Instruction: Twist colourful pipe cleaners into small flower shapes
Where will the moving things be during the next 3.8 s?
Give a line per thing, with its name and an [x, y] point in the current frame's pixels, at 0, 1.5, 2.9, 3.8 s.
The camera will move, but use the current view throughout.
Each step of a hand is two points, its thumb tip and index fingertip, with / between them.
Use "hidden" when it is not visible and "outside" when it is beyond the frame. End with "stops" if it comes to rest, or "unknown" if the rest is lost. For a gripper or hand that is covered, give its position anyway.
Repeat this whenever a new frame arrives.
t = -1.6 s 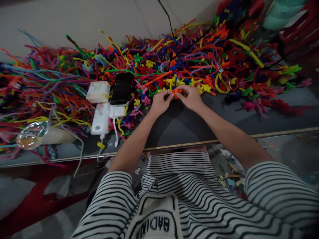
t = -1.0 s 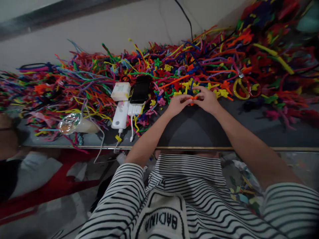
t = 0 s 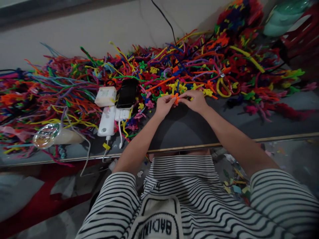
right hand: [176, 99]/[178, 99] [176, 95]/[179, 98] [178, 90]/[179, 93] [174, 97]/[178, 100]

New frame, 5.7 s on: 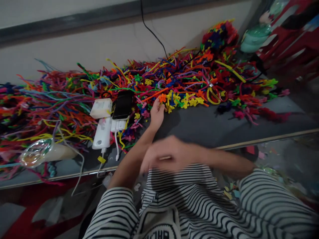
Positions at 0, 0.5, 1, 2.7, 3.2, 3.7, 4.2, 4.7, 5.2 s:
orange pipe cleaner flower: [162, 98] [163, 100] [157, 98] [159, 106] stops
left hand: [164, 102]/[161, 96] [164, 103]/[163, 98] [164, 104]/[155, 94] [166, 104]/[161, 94] [170, 106]/[173, 108] [172, 109]/[172, 112] [169, 108]/[168, 109] [167, 110]/[168, 108] [166, 109]/[167, 110]

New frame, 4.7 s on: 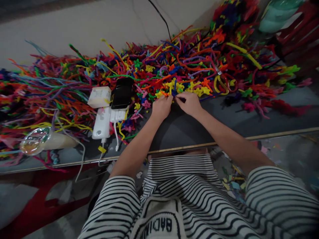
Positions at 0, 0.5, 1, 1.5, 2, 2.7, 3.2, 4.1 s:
dark purple pipe cleaner: [174, 96] [173, 96] [175, 100] [176, 101] [178, 101] [178, 102] [177, 101] [175, 96]
left hand: [169, 101]/[170, 99] [168, 99]/[169, 101] [173, 99]/[174, 94] [172, 98]/[176, 96] [175, 100]/[177, 98] [173, 100]/[176, 101] [174, 100]/[178, 97] [172, 94]/[172, 95]
right hand: [175, 98]/[172, 99] [175, 99]/[174, 100] [174, 101]/[177, 106] [175, 103]/[175, 107] [179, 104]/[178, 108] [179, 101]/[178, 108] [178, 103]/[177, 107] [176, 96]/[176, 100]

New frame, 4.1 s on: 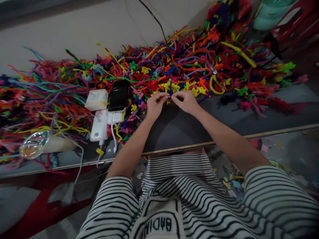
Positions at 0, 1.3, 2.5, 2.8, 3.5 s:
dark purple pipe cleaner: [170, 97] [172, 98] [171, 99] [172, 98] [174, 104]
left hand: [168, 95]/[168, 95] [167, 99]/[172, 97] [171, 97]/[167, 104] [170, 97]/[171, 100] [170, 105]/[173, 106]
right hand: [171, 97]/[171, 101] [170, 101]/[173, 103] [171, 102]/[171, 102] [171, 98]/[172, 100] [174, 105]/[175, 106]

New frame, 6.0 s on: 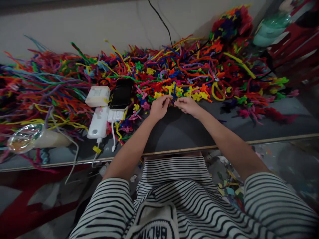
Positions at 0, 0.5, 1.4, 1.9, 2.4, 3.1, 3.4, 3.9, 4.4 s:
left hand: [169, 99]/[173, 100] [171, 103]/[173, 103] [172, 98]/[169, 105] [174, 101]/[170, 108] [174, 99]/[171, 106] [175, 101]/[171, 106] [171, 95]/[169, 101] [174, 98]/[173, 102] [174, 101]/[173, 103]

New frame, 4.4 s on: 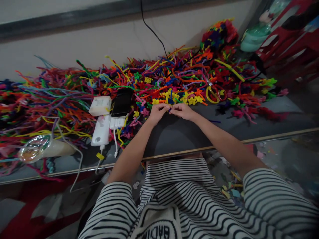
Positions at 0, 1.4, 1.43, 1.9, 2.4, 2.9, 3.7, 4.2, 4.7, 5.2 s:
dark purple pipe cleaner: [170, 109] [171, 103] [171, 103] [171, 103] [176, 105] [172, 106] [171, 104] [172, 106] [173, 109] [175, 110]
right hand: [169, 112]/[171, 114] [173, 105]/[173, 108] [173, 105]/[173, 108] [176, 104]/[172, 102] [178, 97]/[178, 99] [174, 106]/[172, 107] [173, 107]/[171, 107] [173, 108]/[173, 110] [172, 112]/[173, 112] [174, 112]/[176, 113]

